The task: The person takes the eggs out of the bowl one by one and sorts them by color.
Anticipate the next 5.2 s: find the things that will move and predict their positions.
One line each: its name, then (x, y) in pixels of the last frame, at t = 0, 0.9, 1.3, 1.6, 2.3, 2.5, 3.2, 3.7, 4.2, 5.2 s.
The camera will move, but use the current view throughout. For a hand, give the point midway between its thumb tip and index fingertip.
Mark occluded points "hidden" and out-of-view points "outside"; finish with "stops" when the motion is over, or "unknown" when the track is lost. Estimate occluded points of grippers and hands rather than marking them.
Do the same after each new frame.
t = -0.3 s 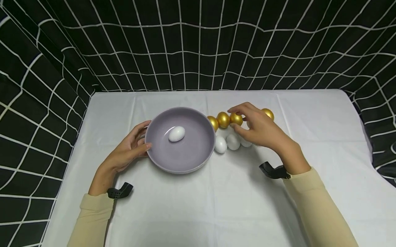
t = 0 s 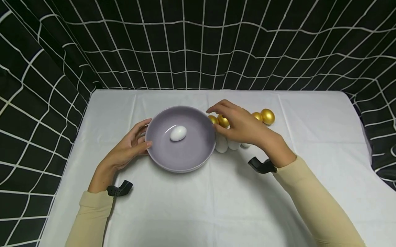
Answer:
white egg: (178, 133) (182, 140) (181, 142) (180, 143) (182, 139) (181, 137) (197, 125) (219, 122) (238, 122) (273, 124)
right hand: (219, 120) (191, 140) (191, 143) (190, 143) (190, 140) (189, 136) (205, 125) (226, 121) (243, 120) (275, 121)

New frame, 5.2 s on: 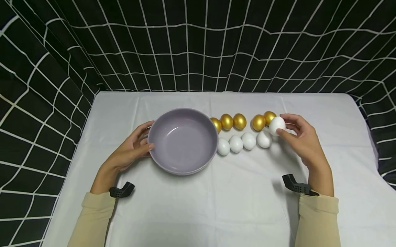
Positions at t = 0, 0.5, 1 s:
white egg: (277, 126) (278, 131) (277, 137)
right hand: (278, 124) (280, 128) (276, 132)

